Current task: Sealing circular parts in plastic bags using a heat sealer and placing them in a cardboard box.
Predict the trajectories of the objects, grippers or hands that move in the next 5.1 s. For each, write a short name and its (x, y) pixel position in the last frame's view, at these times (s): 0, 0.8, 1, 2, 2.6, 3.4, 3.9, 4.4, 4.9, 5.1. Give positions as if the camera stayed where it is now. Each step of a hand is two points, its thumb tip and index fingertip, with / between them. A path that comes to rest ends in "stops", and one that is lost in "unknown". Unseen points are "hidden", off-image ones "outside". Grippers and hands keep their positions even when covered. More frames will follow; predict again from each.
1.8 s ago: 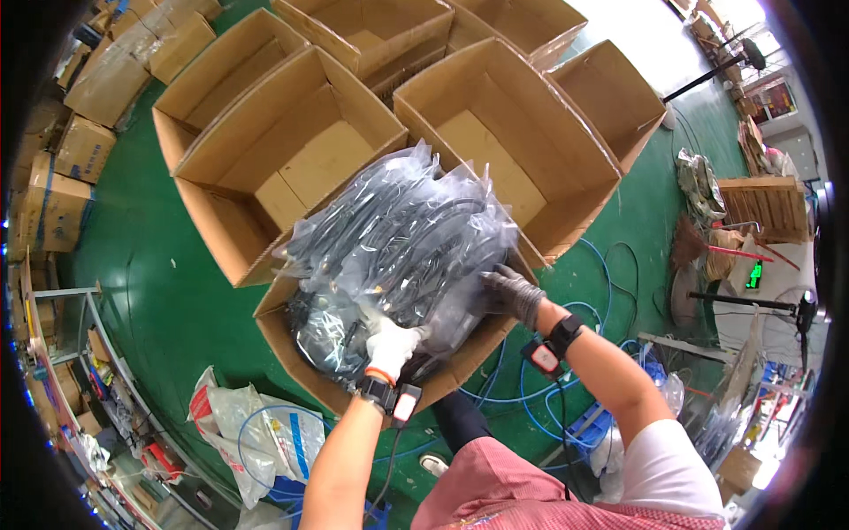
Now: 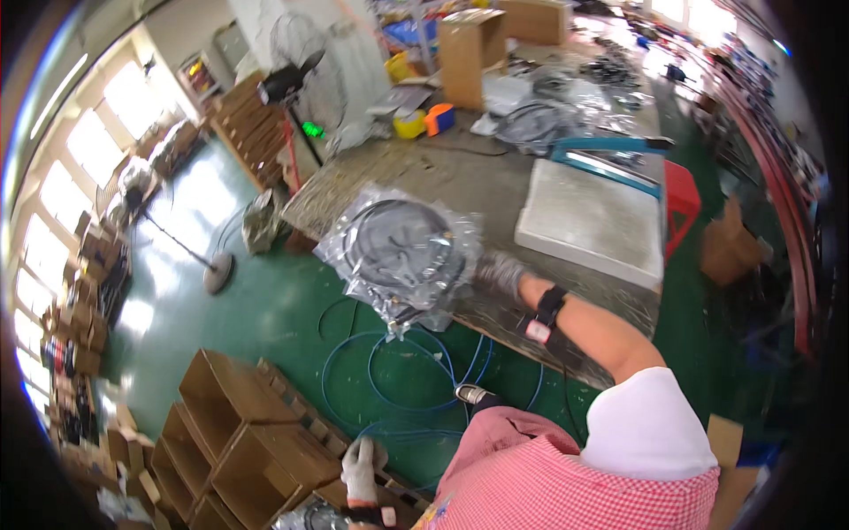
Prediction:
stack of bagged coiled cables: (401, 254) (423, 257) (418, 297) outside outside outside outside outside outside outside
left hand: (364, 443)/(372, 440) (408, 305)/(411, 306) (398, 341)/(410, 336) outside outside outside outside outside outside outside/(318, 528)
right hand: (475, 277)/(472, 274) (466, 231)/(463, 232) (466, 260)/(459, 259) outside outside outside outside outside (362, 507)/(382, 492) (370, 503)/(380, 497)

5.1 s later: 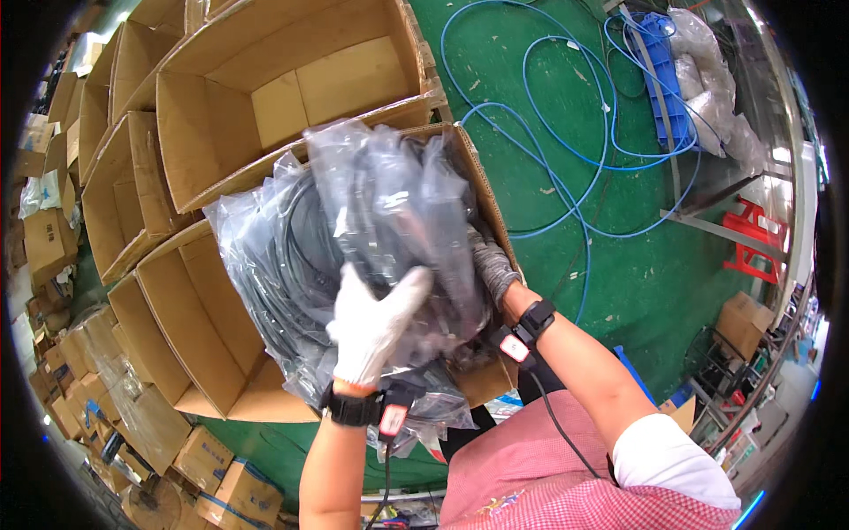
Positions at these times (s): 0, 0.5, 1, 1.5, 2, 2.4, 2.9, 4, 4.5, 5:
stack of bagged coiled cables: (418, 401) (418, 401) (418, 401) (418, 401) (418, 401) (418, 401) (418, 401) (363, 382) (357, 378) (337, 385)
large bunch of bagged coiled cables: (352, 252) (331, 255) (349, 246) (352, 251) (372, 239) (356, 237) (351, 249) stops
small bundle of bagged cables: hidden hidden hidden hidden hidden hidden hidden hidden (503, 344) (389, 366)
left hand: (426, 275)/(369, 253) (335, 324)/(303, 305) (391, 282)/(301, 243) (325, 286)/(246, 264) (366, 266)/(286, 248) (334, 259)/(277, 235) (394, 271)/(337, 226) (422, 424)/(415, 411) (425, 420)/(421, 408) (408, 431)/(407, 420)
right hand: (467, 230)/(469, 226) (391, 269)/(427, 247) (445, 232)/(459, 216) (462, 225)/(479, 216) (478, 258)/(477, 223) (393, 251)/(434, 173) (526, 292)/(539, 248) (449, 324)/(492, 295) (498, 373)/(530, 343) (397, 415)/(412, 379)

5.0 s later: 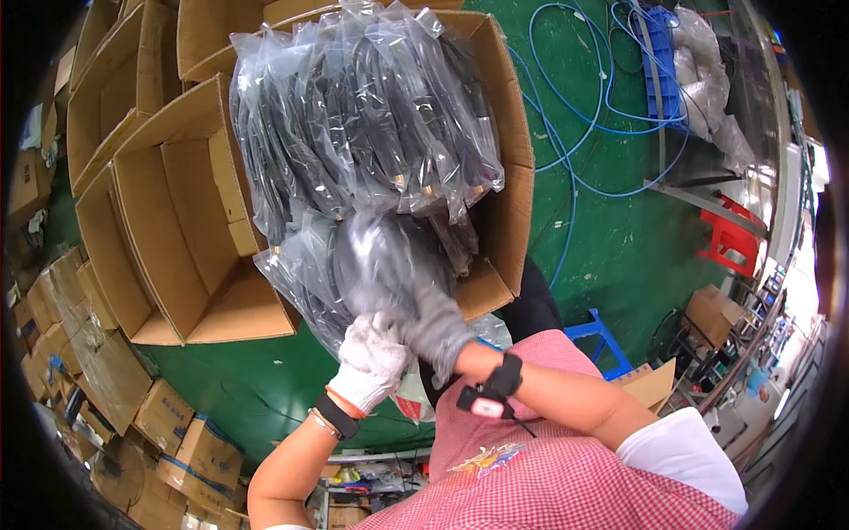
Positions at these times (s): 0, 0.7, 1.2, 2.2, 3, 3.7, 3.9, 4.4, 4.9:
stack of bagged coiled cables: (322, 285) (358, 273) (434, 276) stops
small bundle of bagged cables: (385, 262) (402, 260) hidden hidden hidden hidden hidden hidden hidden
left hand: (399, 347)/(398, 335) (429, 317)/(425, 307) (473, 152)/(453, 170) (577, 243)/(572, 233) (740, 287)/(730, 286) (750, 283)/(742, 279) (756, 301)/(753, 294) (792, 284)/(787, 280) (788, 234)/(783, 230)
right hand: (390, 322)/(408, 282) (407, 322)/(407, 294) (576, 261)/(566, 259) (494, 389)/(492, 385) (671, 373)/(656, 368) (709, 341)/(699, 339) (724, 328)/(716, 324) (762, 299)/(757, 293) (776, 283)/(771, 281)

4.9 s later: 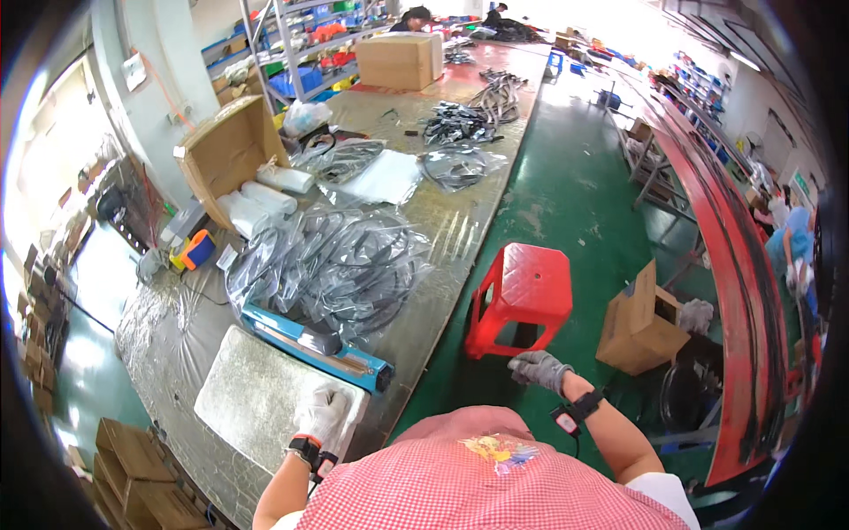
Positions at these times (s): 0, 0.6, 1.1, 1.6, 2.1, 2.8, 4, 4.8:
blue heat sealer: (316, 348) (312, 354) (312, 359) (314, 370) (313, 366) (281, 331) stops
bagged black cable coil with clamp: hidden (322, 248) (322, 248) (322, 248) (310, 254) (248, 213) (255, 406) (315, 404)
left hand: (342, 396)/(342, 401) (328, 413)/(320, 415) (321, 425)/(337, 431) (320, 437)/(334, 440) (318, 429)/(330, 434) (326, 388)/(343, 397) (198, 360)/(208, 361) (262, 350)/(266, 370)
right hand: (507, 364)/(505, 369) (390, 221)/(386, 232) (380, 200)/(360, 205) (378, 194)/(364, 192) (322, 221)/(327, 222) (221, 178)/(220, 177) (312, 370)/(313, 365) (296, 322)/(303, 326)

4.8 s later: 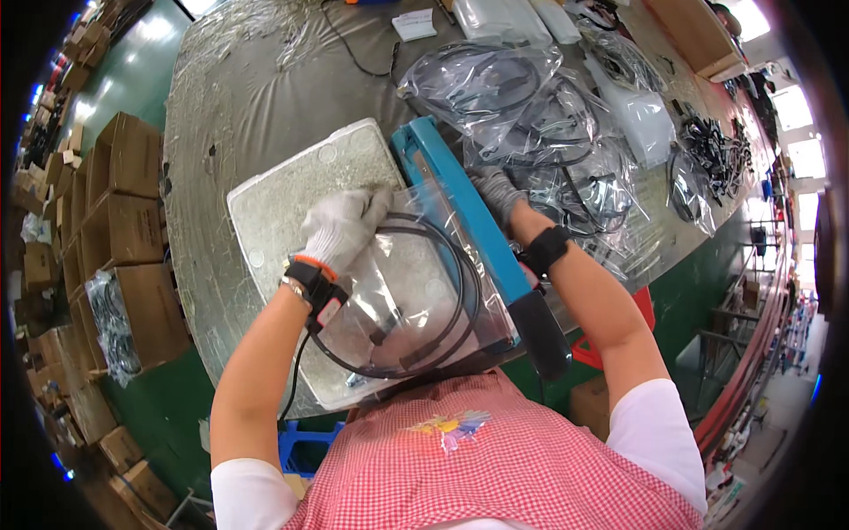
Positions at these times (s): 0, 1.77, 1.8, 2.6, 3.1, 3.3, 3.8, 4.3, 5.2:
bagged black cable coil with clamp: (398, 291) (400, 279) (401, 278) (383, 279) (362, 274) (352, 270) (363, 250) (309, 299) (235, 346)
left hand: (392, 195)/(372, 214) (395, 190)/(361, 197) (394, 189)/(360, 197) (383, 185)/(349, 194) (383, 180)/(348, 184) (378, 181)/(342, 188) (346, 199)/(325, 173) (227, 298)/(238, 300) (209, 427)/(199, 421)
right hand: (456, 184)/(454, 189) (493, 284)/(501, 253) (493, 284)/(501, 253) (483, 284)/(492, 256) (475, 284)/(482, 257) (472, 281)/(477, 260) (485, 268)/(491, 259) (601, 380)/(584, 374) (529, 120)/(527, 121)

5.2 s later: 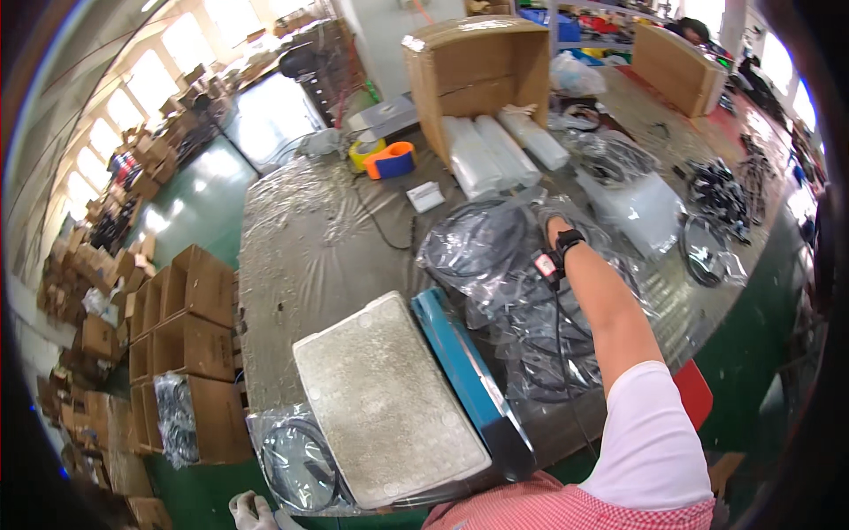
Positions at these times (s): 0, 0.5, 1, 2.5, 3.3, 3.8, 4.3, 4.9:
bagged black cable coil with clamp: (480, 238) (460, 228) (338, 526) (420, 410) (423, 410) (422, 410) (426, 403) (426, 405)
left hand: (258, 500)/(250, 496) (321, 435)/(317, 429) (301, 437)/(343, 437) (430, 334)/(427, 338) (432, 329)/(429, 332) (407, 352)/(399, 340) (380, 367)/(376, 362) (380, 367)/(383, 367)
right hand: (539, 252)/(540, 253) (463, 140)/(450, 141) (546, 412)/(464, 388) (481, 364)/(485, 364) (497, 435)/(507, 398) (503, 430)/(499, 405) (506, 417)/(502, 401) (505, 415)/(501, 401)

